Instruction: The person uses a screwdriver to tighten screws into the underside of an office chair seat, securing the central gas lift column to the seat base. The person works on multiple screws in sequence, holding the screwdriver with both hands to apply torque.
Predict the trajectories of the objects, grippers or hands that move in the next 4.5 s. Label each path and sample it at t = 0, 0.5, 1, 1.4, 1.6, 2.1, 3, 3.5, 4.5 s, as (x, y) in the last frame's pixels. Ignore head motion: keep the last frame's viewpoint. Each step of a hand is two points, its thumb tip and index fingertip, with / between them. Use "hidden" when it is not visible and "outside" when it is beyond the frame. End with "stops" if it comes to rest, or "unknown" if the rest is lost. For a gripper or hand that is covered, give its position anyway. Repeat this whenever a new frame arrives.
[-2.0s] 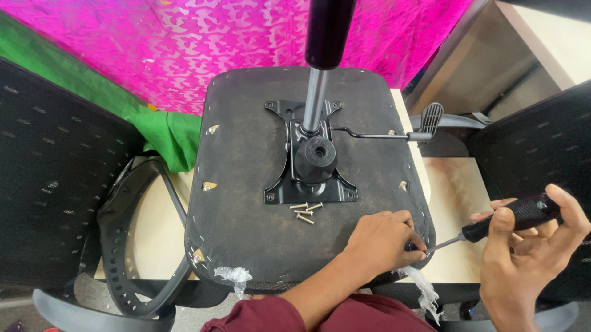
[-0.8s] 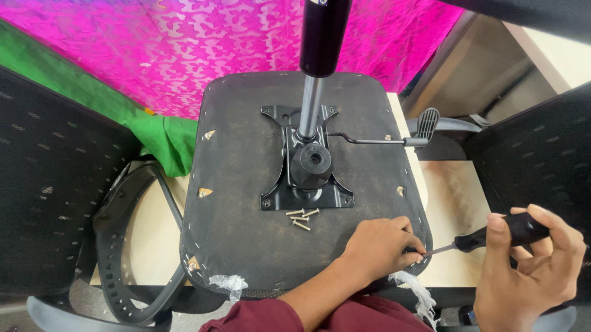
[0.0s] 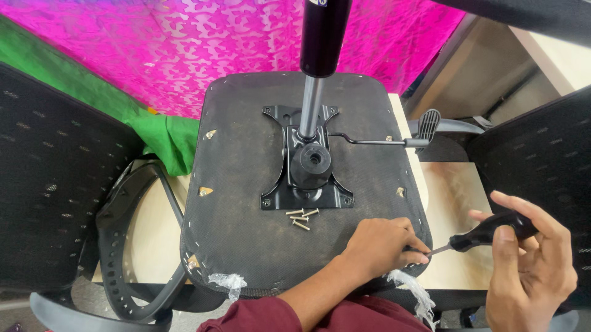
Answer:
black-handled screwdriver: (489, 232) (485, 236) (479, 240) (477, 234) (480, 229) (481, 228) (481, 215) (479, 206) (473, 226)
left hand: (425, 263)/(426, 253) (443, 251)/(451, 240) (390, 251)/(401, 221) (430, 251)/(438, 216) (470, 240)/(479, 203) (486, 257)/(496, 205) (470, 243)/(466, 204) (464, 233)/(462, 197) (468, 249)/(470, 218)
right hand: (502, 226)/(518, 202) (508, 226)/(522, 203) (494, 230)/(515, 211) (488, 222)/(508, 203) (502, 217)/(516, 195) (495, 222)/(510, 206) (474, 211)/(497, 192) (464, 193)/(488, 183) (490, 218)/(495, 208)

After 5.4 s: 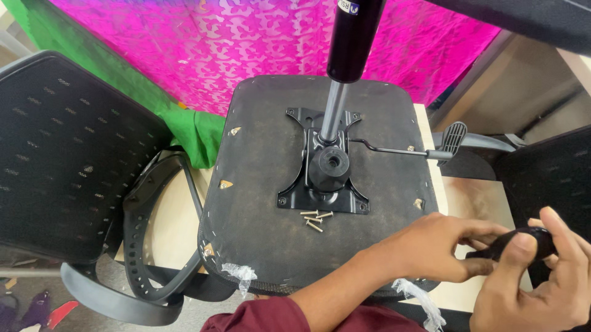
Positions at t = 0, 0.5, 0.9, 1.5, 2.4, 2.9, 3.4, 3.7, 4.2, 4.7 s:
black-handled screwdriver: (501, 247) (503, 244) (497, 245) (497, 240) (511, 236) (488, 231) (488, 234) (489, 239) (503, 241) (510, 239)
left hand: (495, 272)/(507, 236) (498, 269)/(514, 229) (500, 273)/(502, 222) (490, 260)/(506, 218) (484, 260)/(502, 221) (482, 256)/(490, 221) (489, 262)/(493, 225) (487, 265)/(500, 221) (490, 267)/(499, 224) (490, 267)/(493, 229)
right hand: (524, 239)/(541, 221) (527, 237)/(555, 221) (511, 229)/(541, 222) (509, 216)/(536, 203) (495, 221)/(516, 211) (501, 219)/(514, 201) (513, 226)/(520, 206) (506, 224)/(520, 211) (498, 221)/(526, 209) (492, 228)/(526, 214)

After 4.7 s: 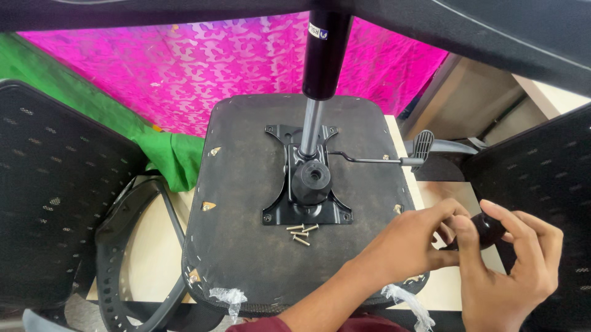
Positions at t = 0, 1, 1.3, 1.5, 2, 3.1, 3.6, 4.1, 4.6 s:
black-handled screwdriver: (479, 232) (476, 231) (469, 236) (468, 237) (469, 237) (480, 241) (480, 237) (471, 237) (479, 234)
left hand: (466, 261)/(464, 225) (459, 256)/(461, 223) (467, 261)/(475, 224) (464, 263)/(463, 230) (464, 262)/(463, 230) (468, 265)/(464, 232) (467, 265)/(467, 229) (474, 260)/(476, 219) (479, 261)/(484, 216)
right hand: (463, 224)/(489, 208) (457, 222)/(488, 211) (483, 228)/(490, 215) (479, 226)/(490, 213) (490, 228)/(496, 212) (483, 230)/(505, 217) (476, 224)/(500, 212) (487, 220)/(497, 207) (497, 216)/(511, 198)

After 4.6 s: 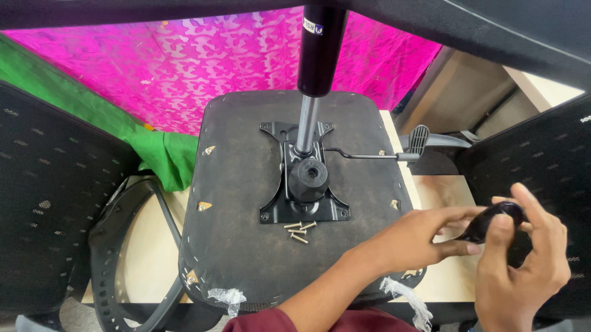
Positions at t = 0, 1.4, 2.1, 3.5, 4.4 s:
left hand: (478, 255)/(483, 209) (480, 253)/(483, 210) (470, 248)/(463, 211) (472, 257)/(472, 220) (481, 256)/(472, 222)
right hand: (497, 210)/(511, 192) (504, 219)/(508, 198) (474, 210)/(497, 197) (479, 210)/(505, 195) (499, 217)/(515, 200)

